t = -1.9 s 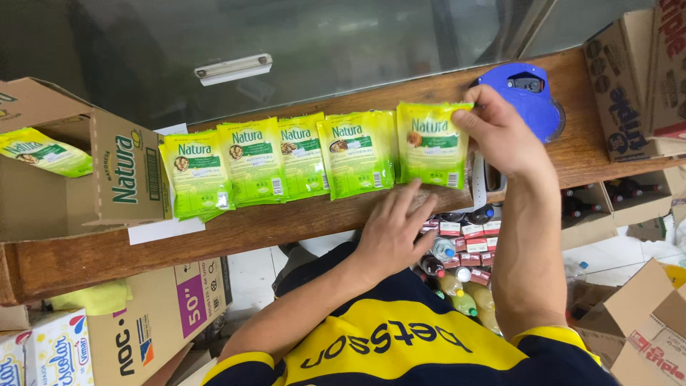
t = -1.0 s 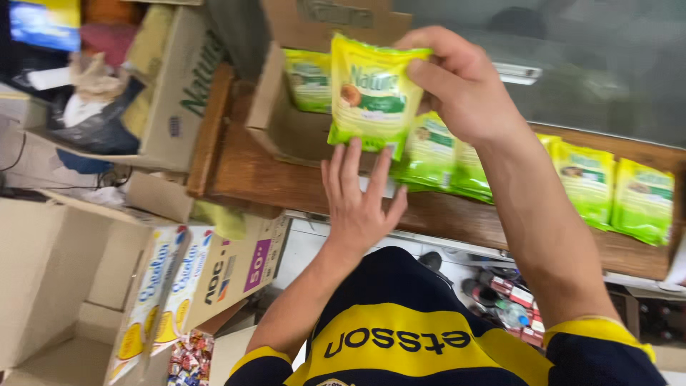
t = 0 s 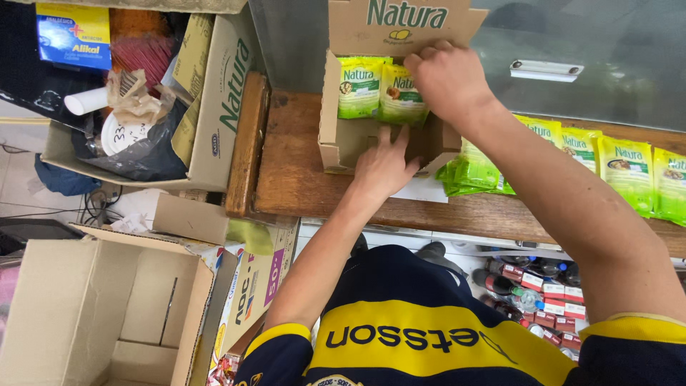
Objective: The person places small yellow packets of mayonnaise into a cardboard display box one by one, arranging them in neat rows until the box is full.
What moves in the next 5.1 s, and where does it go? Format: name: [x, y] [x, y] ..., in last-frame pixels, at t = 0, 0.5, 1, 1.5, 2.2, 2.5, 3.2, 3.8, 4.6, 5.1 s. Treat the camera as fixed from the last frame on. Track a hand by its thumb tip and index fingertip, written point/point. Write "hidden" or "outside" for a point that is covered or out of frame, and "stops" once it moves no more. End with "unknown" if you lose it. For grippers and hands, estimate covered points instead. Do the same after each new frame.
yellow-green Natura mayonnaise packet: [403, 94] [397, 88] [404, 84] [412, 82] stops
yellow-green Natura mayonnaise packet: [671, 186] [671, 186] [671, 186] [671, 186] [671, 186] [674, 187] outside outside [417, 125] [364, 109]
left hand: [420, 159]/[405, 126] [420, 166]/[418, 114] [426, 156]/[427, 119] [456, 167]/[453, 166] outside outside outside outside [417, 187]/[371, 159] [408, 166]/[380, 140]
right hand: [428, 75]/[423, 73] [417, 86]/[411, 79] [429, 85]/[429, 86] [545, 93]/[554, 112] outside outside outside outside [447, 115]/[454, 107] [368, 91]/[367, 85]

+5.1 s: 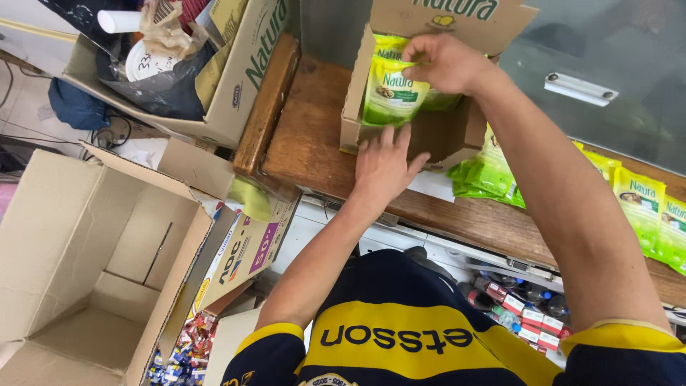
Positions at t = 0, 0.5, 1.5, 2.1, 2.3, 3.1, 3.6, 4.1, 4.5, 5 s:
yellow-green Natura mayonnaise packet: [394, 91] [390, 84] [385, 78] stops
yellow-green Natura mayonnaise packet: [674, 231] [674, 231] [674, 231] [674, 231] [674, 231] [677, 234] outside outside outside outside
left hand: [427, 155]/[405, 124] [439, 138]/[398, 107] [432, 131]/[390, 99] [440, 137]/[401, 100] [468, 157]/[464, 141] outside outside outside outside [660, 290]/[663, 289]
right hand: [403, 72]/[404, 65] [399, 61]/[413, 54] [404, 80]/[380, 58] [441, 72]/[438, 59] [618, 108]/[621, 110] outside outside outside outside outside

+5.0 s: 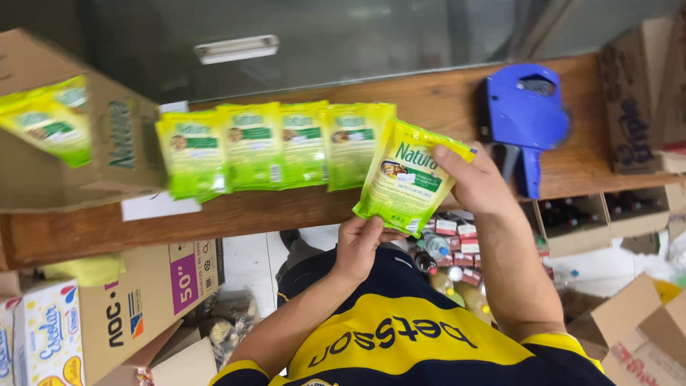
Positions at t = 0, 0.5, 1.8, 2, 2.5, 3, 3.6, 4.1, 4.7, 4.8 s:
yellow-green Natura mayonnaise packet: [413, 177] [159, 187] [113, 113] [102, 116] [89, 106] [67, 104] [80, 122] stops
left hand: [381, 218]/[393, 212] [171, 236]/[180, 216] [90, 172]/[75, 146] [94, 169]/[72, 143] [80, 168]/[61, 147] [85, 166]/[58, 142] [108, 192]/[107, 206] [60, 221]/[72, 224] [350, 186]/[357, 203] [349, 183]/[357, 202]
right hand: [431, 144]/[420, 169] [128, 178]/[118, 177] [119, 87]/[113, 91] [110, 93]/[99, 90] [90, 139]/[101, 139] [81, 161]/[72, 147] [329, 136]/[328, 126] [390, 124]/[389, 107] [376, 117]/[380, 103] [377, 117]/[382, 106]

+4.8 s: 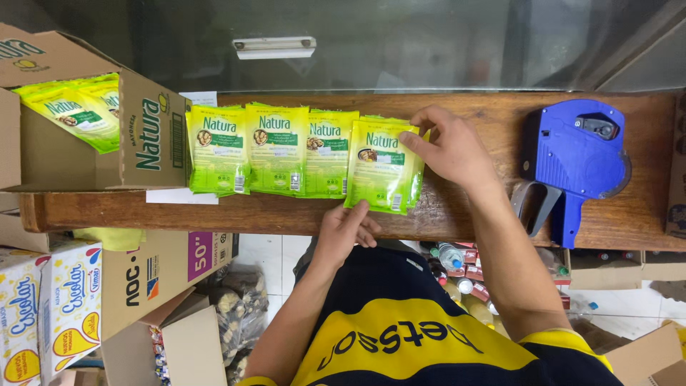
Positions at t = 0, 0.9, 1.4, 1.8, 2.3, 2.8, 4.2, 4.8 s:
yellow-green Natura mayonnaise packet: [382, 165] [326, 183] [7, 162] [71, 145] [85, 130] [79, 130] stops
yellow-green Natura mayonnaise packet: hidden hidden [381, 158] [381, 158] [381, 158] [381, 158] [387, 163] [414, 181]
left hand: [366, 200]/[371, 219] [305, 220]/[323, 229] [76, 208]/[49, 193] [122, 183]/[105, 165] [147, 168]/[110, 148] [141, 167]/[101, 149] [364, 230]/[373, 214] [386, 217]/[389, 222]
right hand: [404, 137]/[413, 124] [328, 154]/[322, 139] outside [45, 127]/[51, 128] [60, 104]/[63, 100] [58, 103]/[51, 105] [394, 154]/[411, 115] [416, 174]/[426, 139]

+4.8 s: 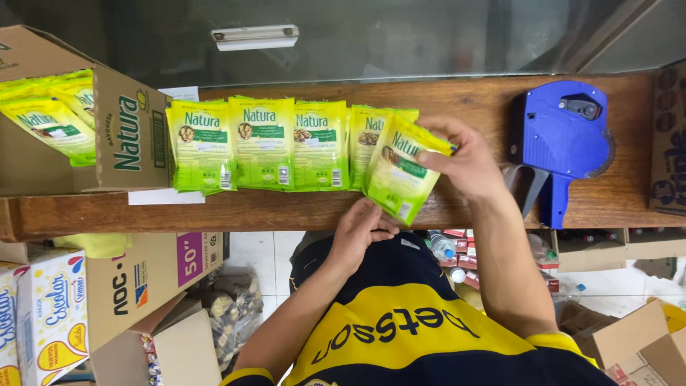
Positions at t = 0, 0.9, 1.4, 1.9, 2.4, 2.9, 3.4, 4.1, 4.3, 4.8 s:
yellow-green Natura mayonnaise packet: [405, 168] [416, 174] [345, 183] outside [103, 122] [112, 118] [91, 119] [84, 116] stops
yellow-green Natura mayonnaise packet: [368, 142] [368, 142] [368, 142] [368, 142] [368, 142] [368, 142] [368, 142] [368, 142] [368, 142] [381, 151]
left hand: [378, 207]/[382, 212] [355, 203]/[380, 198] [306, 219]/[317, 197] [27, 223]/outside [127, 180]/[118, 153] [141, 176]/[131, 147] [142, 177]/[125, 152] [274, 262]/[293, 244] [335, 243]/[347, 219] [360, 214]/[369, 197]
right hand: [407, 160]/[416, 124] [472, 141]/[449, 151] [357, 150]/[345, 142] outside [91, 107]/[98, 89] [116, 94]/[111, 92] [68, 114]/[67, 104] [398, 153]/[398, 144] [402, 140]/[413, 119] [400, 117]/[403, 99]

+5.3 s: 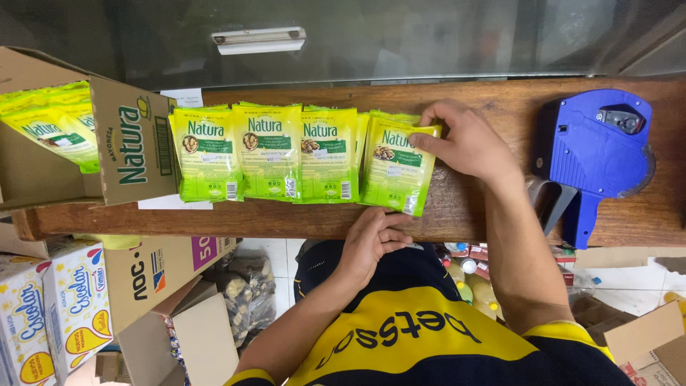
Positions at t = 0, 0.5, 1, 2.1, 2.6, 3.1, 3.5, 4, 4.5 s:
yellow-green Natura mayonnaise packet: [399, 166] [407, 169] [222, 185] [69, 151] [57, 155] [64, 157] stops
yellow-green Natura mayonnaise packet: hidden hidden [379, 172] [379, 172] [379, 172] [379, 172] [379, 172] [397, 159] [405, 161]
left hand: [380, 214]/[395, 211] [387, 208]/[402, 228] [219, 227]/[239, 231] [119, 197]/[90, 178] [127, 195]/[82, 173] [111, 240]/[94, 218] [315, 286]/[338, 247] [385, 248]/[381, 205] [381, 233]/[390, 201]
right hand: [414, 140]/[423, 127] [418, 143]/[412, 126] [202, 185]/[180, 152] [41, 121]/[51, 118] [29, 140]/[10, 126] [199, 129]/[188, 122] [428, 161]/[435, 139] [424, 137]/[415, 103] [412, 139]/[411, 125]

